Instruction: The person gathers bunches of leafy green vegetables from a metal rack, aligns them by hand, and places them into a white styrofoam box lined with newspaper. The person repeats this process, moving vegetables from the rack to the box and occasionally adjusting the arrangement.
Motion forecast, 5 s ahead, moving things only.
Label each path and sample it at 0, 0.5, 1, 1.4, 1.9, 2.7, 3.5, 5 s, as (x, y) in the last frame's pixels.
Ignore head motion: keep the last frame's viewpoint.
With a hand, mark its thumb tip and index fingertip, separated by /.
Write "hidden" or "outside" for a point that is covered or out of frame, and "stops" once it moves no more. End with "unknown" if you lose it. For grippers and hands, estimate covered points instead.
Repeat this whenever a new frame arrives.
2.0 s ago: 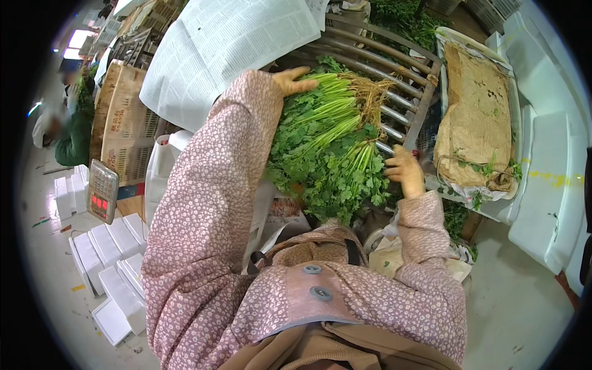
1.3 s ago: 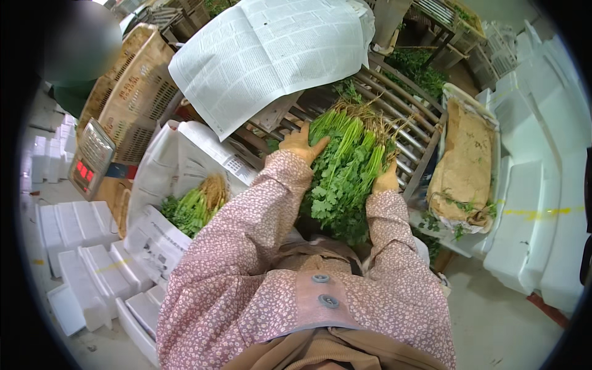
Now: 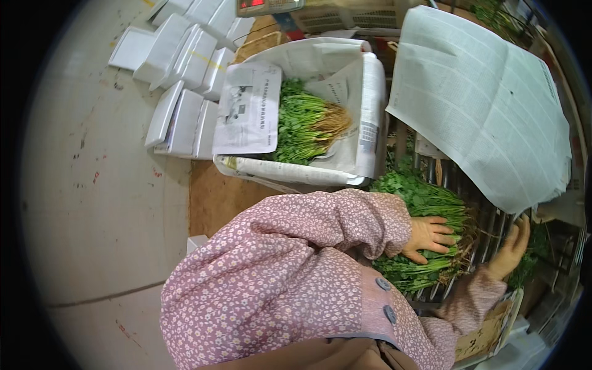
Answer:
large bunch of cilantro with roots: (424, 227) (389, 180) stops
bunch of cilantro with roots: (307, 125) (307, 125) (293, 119) (296, 123) (293, 117) (297, 116) (288, 111) (296, 115)
newspaper sheet with photo and headline: (248, 109) (239, 106) (230, 104) (221, 116) (201, 95) stops
left hand: (425, 261)/(447, 250) (274, 152)/(275, 120) (213, 114)/(213, 97) (178, 147)/(170, 147) (291, 118)/(298, 107) (298, 149)/(310, 127) (291, 116)/(301, 101) (302, 109)/(301, 94)
right hand: (517, 227)/(524, 217) (447, 175)/(450, 161) (335, 122)/(335, 108) (338, 112)/(345, 106) (336, 122)/(336, 114) (339, 136)/(346, 117) (332, 134)/(343, 121) (382, 71)/(383, 67)

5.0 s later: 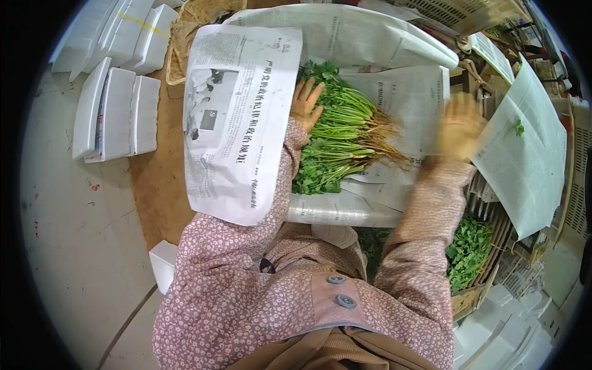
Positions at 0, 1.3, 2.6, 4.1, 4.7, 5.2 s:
large bunch of cilantro with roots: (469, 250) (469, 250) (427, 225) (442, 244) (451, 237) (454, 247)
bunch of cilantro with roots: (338, 129) (346, 122) (455, 209) stops
left hand: (319, 106)/(320, 84) (360, 125)/(367, 110) (465, 246)/(475, 252) (450, 268)/(458, 269) (457, 260)/(460, 265) (463, 259)/(462, 259)
right hand: (476, 115)/(468, 100) (401, 85)/(405, 79) (465, 262)/(470, 258) (443, 297)/(440, 293) (474, 256)/(469, 251) (462, 270)/(458, 268)

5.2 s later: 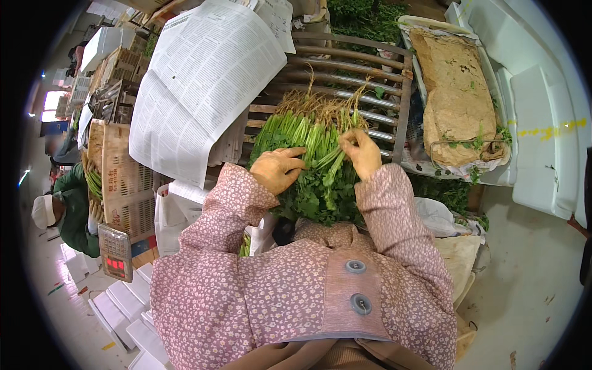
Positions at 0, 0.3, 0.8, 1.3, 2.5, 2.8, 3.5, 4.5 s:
large bunch of cilantro with roots: (313, 153) (307, 155) (327, 161) (322, 152) (317, 152) (314, 153) (316, 156) (317, 159)
left hand: (297, 170)/(302, 166) (293, 176)/(301, 170) (319, 142)/(328, 131) (353, 157)/(360, 154) (330, 175)/(339, 165) (326, 173)/(333, 164) (316, 173)/(322, 165) (310, 155)/(335, 133)
right hand: (341, 140)/(344, 141) (331, 139)/(334, 140) (358, 196)/(360, 193) (457, 215)/(465, 207) (389, 141)/(397, 130) (357, 141)/(360, 131) (366, 137)/(362, 133) (374, 152)/(379, 142)

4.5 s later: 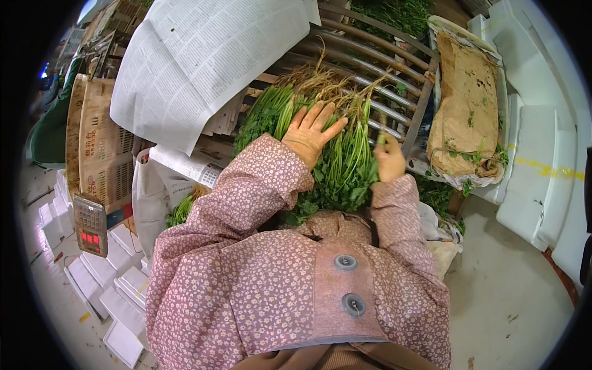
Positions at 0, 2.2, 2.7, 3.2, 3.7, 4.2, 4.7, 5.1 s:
large bunch of cilantro with roots: (319, 143) (331, 143) (298, 127) (283, 122) (285, 120) (303, 133) (319, 146) (329, 147)
left hand: (312, 138)/(344, 119) (378, 67)/(387, 50) (347, 153)/(339, 121) (338, 150)/(326, 138) (320, 143)/(317, 131) (269, 113)/(244, 88) (307, 120)/(289, 91) (317, 120)/(302, 86)
right hand: (378, 145)/(383, 136) (378, 97)/(388, 95) (383, 105)/(387, 96) (422, 146)/(415, 131) (337, 144)/(356, 112) (343, 109)/(363, 98) (339, 111)/(345, 96) (357, 119)/(378, 104)

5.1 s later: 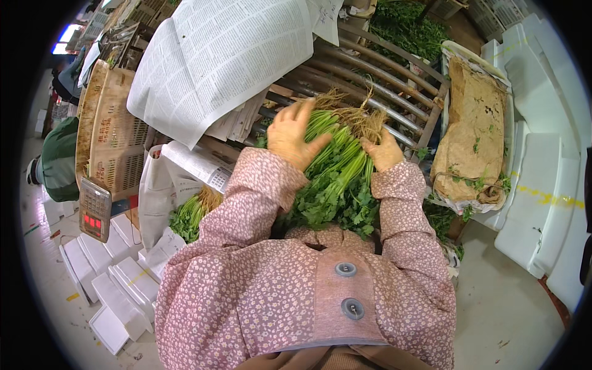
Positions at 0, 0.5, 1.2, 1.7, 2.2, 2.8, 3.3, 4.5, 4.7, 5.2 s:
large bunch of cilantro with roots: (335, 165) (326, 158) (320, 160) (328, 160) (328, 160) (328, 160) (328, 160) (320, 155) stops
left hand: (325, 137)/(313, 104) (316, 143)/(318, 121) (316, 154)/(314, 141) (335, 150)/(334, 131) (325, 146)/(342, 154) (280, 192)/(308, 194) (209, 107)/(229, 102) (296, 119)/(287, 94) (297, 122)/(289, 96) (303, 124)/(295, 98)
right hand: (364, 139)/(385, 126) (341, 137)/(346, 118) (348, 141)/(364, 112) (346, 150)/(341, 140) (322, 166)/(313, 152) (294, 197)/(287, 185) (421, 267)/(410, 263) (347, 131)/(349, 116) (343, 118)/(342, 108) (311, 124)/(323, 112)

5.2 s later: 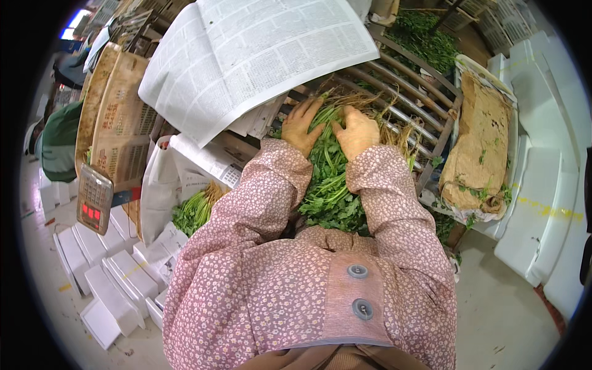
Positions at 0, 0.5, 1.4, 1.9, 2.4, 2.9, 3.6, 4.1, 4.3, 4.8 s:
large bunch of cilantro with roots: (335, 159) (345, 167) (351, 163) (344, 160) (341, 163) (330, 149) (345, 161) (349, 169) (349, 176) (350, 178)
left hand: (325, 126)/(319, 98) (360, 132)/(359, 129) (376, 157)/(383, 171) (379, 163)/(380, 128) (358, 143)/(357, 134) (384, 186)/(392, 166) (350, 149)/(363, 123) (356, 153)/(350, 118) (355, 156)/(345, 131) (360, 163)/(365, 154)
right hand: (334, 125)/(346, 115) (363, 153)/(367, 149) (404, 165)/(394, 145) (433, 202)/(446, 198) (403, 155)/(404, 146) (402, 169)/(399, 147) (389, 142)/(393, 139) (390, 150)/(379, 141) (397, 158)/(388, 149) (395, 164)/(389, 149)

